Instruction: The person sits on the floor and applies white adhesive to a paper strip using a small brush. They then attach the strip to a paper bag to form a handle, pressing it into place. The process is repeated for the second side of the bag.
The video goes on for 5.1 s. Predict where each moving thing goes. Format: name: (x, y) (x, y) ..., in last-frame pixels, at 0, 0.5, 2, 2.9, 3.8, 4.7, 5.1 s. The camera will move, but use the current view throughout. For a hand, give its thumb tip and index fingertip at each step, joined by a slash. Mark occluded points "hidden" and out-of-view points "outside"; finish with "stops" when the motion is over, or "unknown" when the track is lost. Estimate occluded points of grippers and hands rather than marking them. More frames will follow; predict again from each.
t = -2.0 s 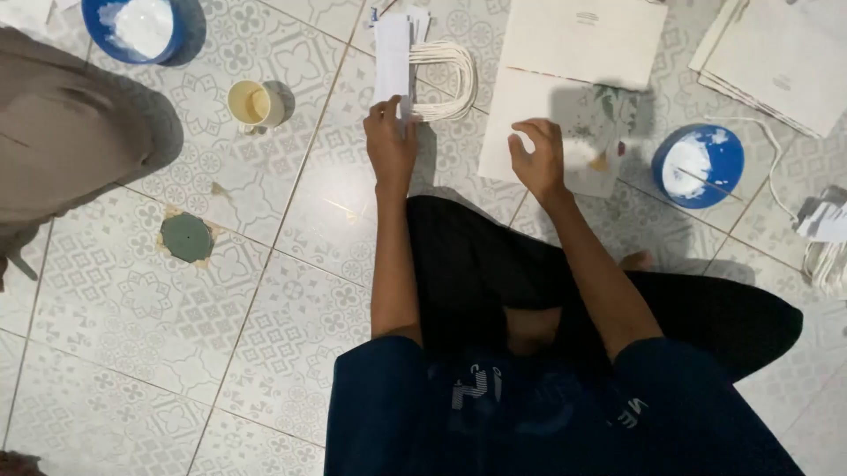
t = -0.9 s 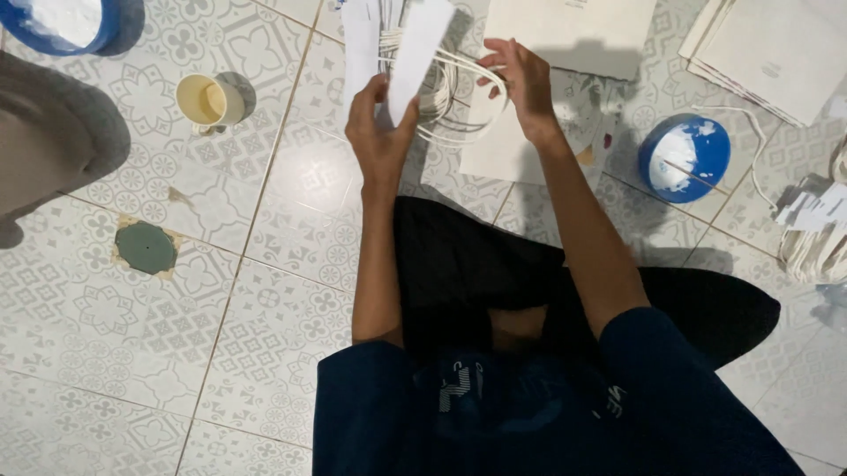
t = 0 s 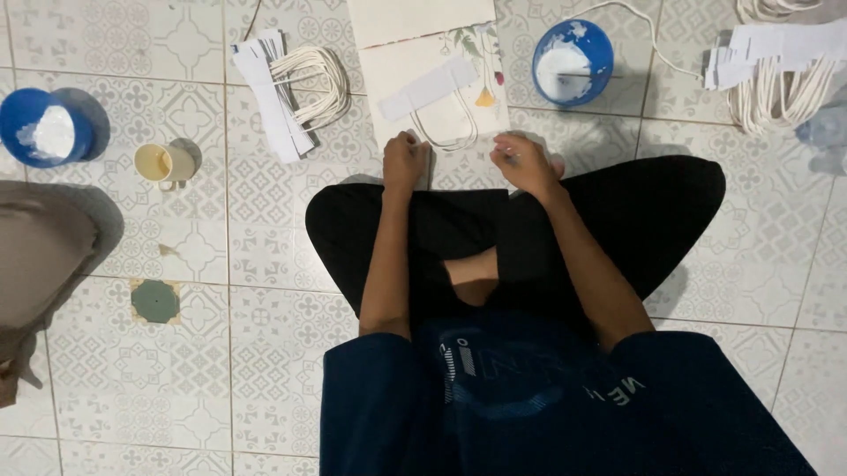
white paper strip with cord handle: (429, 87) (429, 87) (439, 82) (459, 75) (496, 89) (535, 107) (533, 107)
thin glue brush stick: (582, 74) (582, 74) (591, 98) (576, 92) (608, 84) (545, 104) (543, 105)
left hand: (427, 144)/(413, 143) (426, 136)/(420, 134) (425, 111)/(412, 91) (445, 116)/(431, 97) (445, 104)/(447, 118) (520, 129)/(507, 104) (519, 129)/(507, 104)
right hand: (492, 155)/(493, 138) (482, 163)/(481, 146) (612, 101)/(618, 95) (593, 96)/(601, 91) (641, 92)/(645, 89) (582, 99)/(589, 91) (579, 100)/(586, 95)

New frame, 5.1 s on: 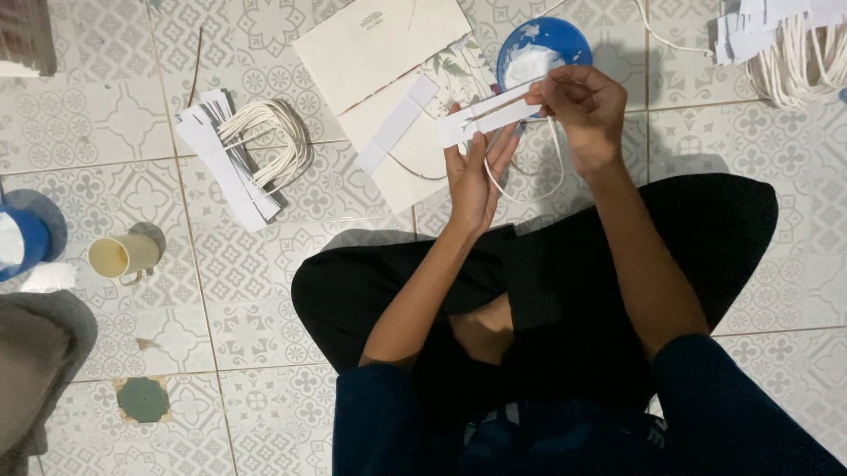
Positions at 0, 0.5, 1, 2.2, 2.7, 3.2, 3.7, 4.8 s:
white paper strip with cord handle: (490, 114) (490, 112) (488, 111) (487, 112) (483, 111) (480, 110) (480, 111) (423, 82)
thin glue brush stick: (502, 106) (505, 106) (503, 106) (514, 99) (525, 93) (535, 89) (543, 84) (587, 54)
left hand: (481, 137)/(461, 105) (478, 138)/(459, 108) (476, 136)/(461, 108) (470, 138)/(462, 116) (469, 136)/(460, 115) (466, 138)/(458, 118) (465, 137)/(456, 113) (391, 122)/(394, 129)
right hand: (544, 88)/(551, 79) (542, 90)/(549, 79) (543, 89)/(551, 77) (553, 86)/(563, 72) (563, 82)/(571, 67) (571, 77)/(579, 60) (579, 78)/(589, 54) (620, 46)/(631, 33)

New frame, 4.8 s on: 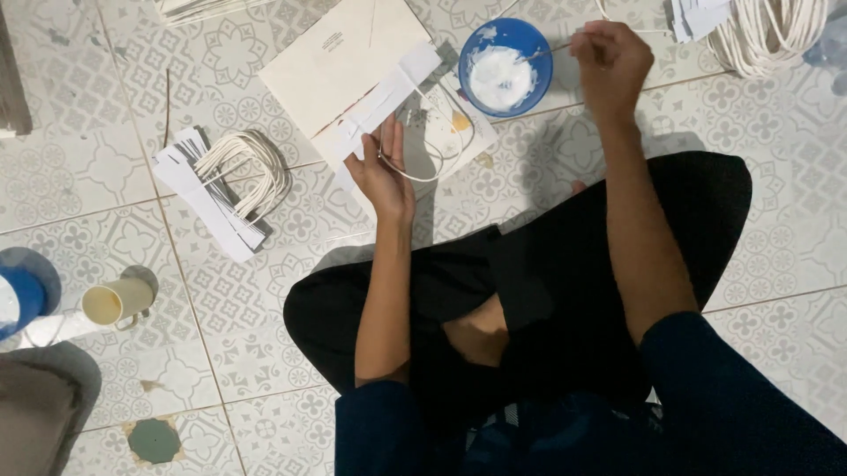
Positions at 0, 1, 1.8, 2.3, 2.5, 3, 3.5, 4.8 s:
white paper strip with cord handle: (390, 97) (420, 91) (434, 99) (434, 98) (434, 98) (433, 101) (433, 99) (422, 98)
thin glue brush stick: (545, 52) (527, 61) (494, 70) (500, 67) (502, 66) (510, 62) (516, 58) (542, 55)
left hand: (363, 138)/(368, 145) (388, 133)/(389, 145) (415, 131)/(405, 130) (414, 132)/(403, 129) (413, 133)/(402, 134) (411, 135)/(406, 133) (411, 135)/(405, 132) (398, 132)/(396, 142)
right hand: (576, 40)/(585, 28) (564, 47)/(568, 34) (527, 56)/(531, 39) (534, 54)/(537, 38) (534, 54)/(538, 35) (538, 54)/(545, 34) (544, 53)/(551, 28) (568, 39)/(568, 31)

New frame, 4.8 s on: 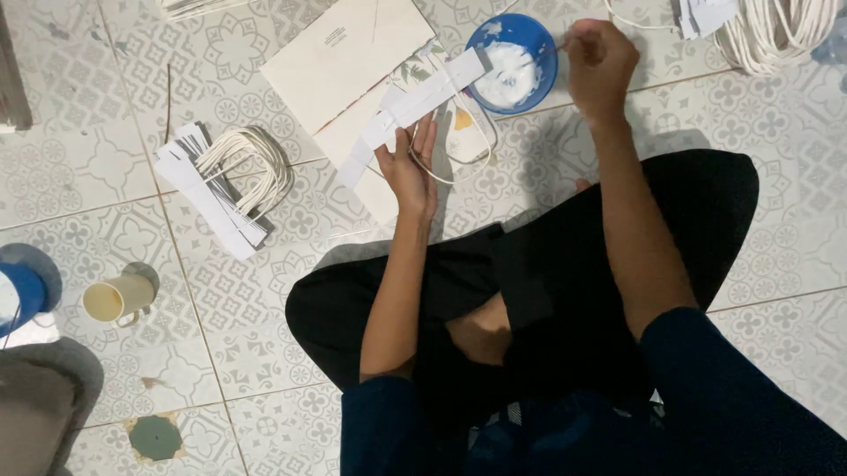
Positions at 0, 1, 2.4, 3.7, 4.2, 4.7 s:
white paper strip with cord handle: (423, 98) (425, 99) (442, 107) (454, 130) (458, 149) (456, 148)
thin glue brush stick: (544, 56) (517, 74) (472, 92) (484, 92) (469, 100) (469, 100)
left hand: (400, 132)/(398, 143) (400, 132)/(399, 146) (429, 135)/(424, 131) (431, 139)/(430, 134) (430, 149)/(431, 136) (432, 148)/(429, 136)
right hand: (571, 39)/(570, 31) (541, 59)/(544, 48) (506, 80)/(513, 58) (521, 64)/(525, 39) (502, 67)/(506, 46) (499, 72)/(501, 53)

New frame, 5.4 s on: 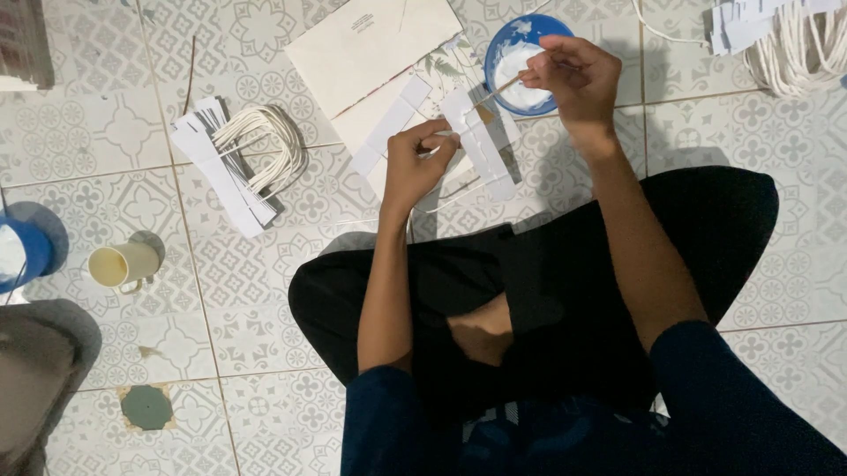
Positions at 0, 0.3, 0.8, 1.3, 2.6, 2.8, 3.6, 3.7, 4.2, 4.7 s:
white paper strip with cord handle: (478, 143) (477, 144) (476, 143) (476, 143) (474, 143) (474, 143) (471, 139) (471, 139) (465, 136) (454, 130)
thin glue brush stick: (498, 91) (499, 93) (493, 97) (494, 101) (492, 95) (491, 97) (493, 107) stops
left hand: (453, 139)/(451, 128) (452, 138)/(452, 130) (451, 139)/(451, 127) (449, 138)/(448, 128) (449, 138)/(446, 126) (448, 138)/(447, 126) (443, 134)/(444, 126) (443, 134)/(444, 125) (435, 132)/(437, 123) (425, 129)/(427, 122)
right hand: (536, 62)/(541, 44) (537, 61)/(543, 42) (528, 69)/(530, 53) (526, 71)/(527, 55) (527, 66)/(532, 48) (525, 68)/(531, 51) (522, 73)/(524, 58) (521, 76)/(523, 58) (521, 78)/(521, 64) (521, 83)/(518, 67)

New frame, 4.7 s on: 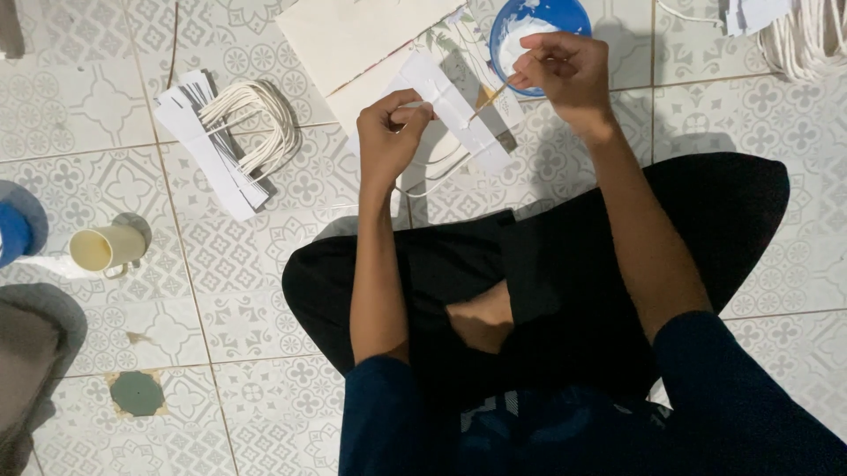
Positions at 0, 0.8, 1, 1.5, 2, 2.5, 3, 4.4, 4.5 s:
white paper strip with cord handle: (455, 112) (439, 106) (434, 105) (452, 110) (479, 124) stops
thin glue brush stick: (494, 95) (496, 103) (496, 105) (494, 93) (491, 84) (493, 73) (496, 76) stops
left hand: (425, 111)/(427, 104) (403, 106)/(404, 96) (398, 103)/(399, 96) (420, 109)/(424, 105) (447, 118)/(451, 111) stops
right hand: (526, 64)/(523, 47) (518, 70)/(521, 52) (520, 72)/(521, 51) (530, 60)/(532, 37) (529, 56)/(533, 32) (537, 45)/(545, 23) (532, 47)/(537, 31) stops

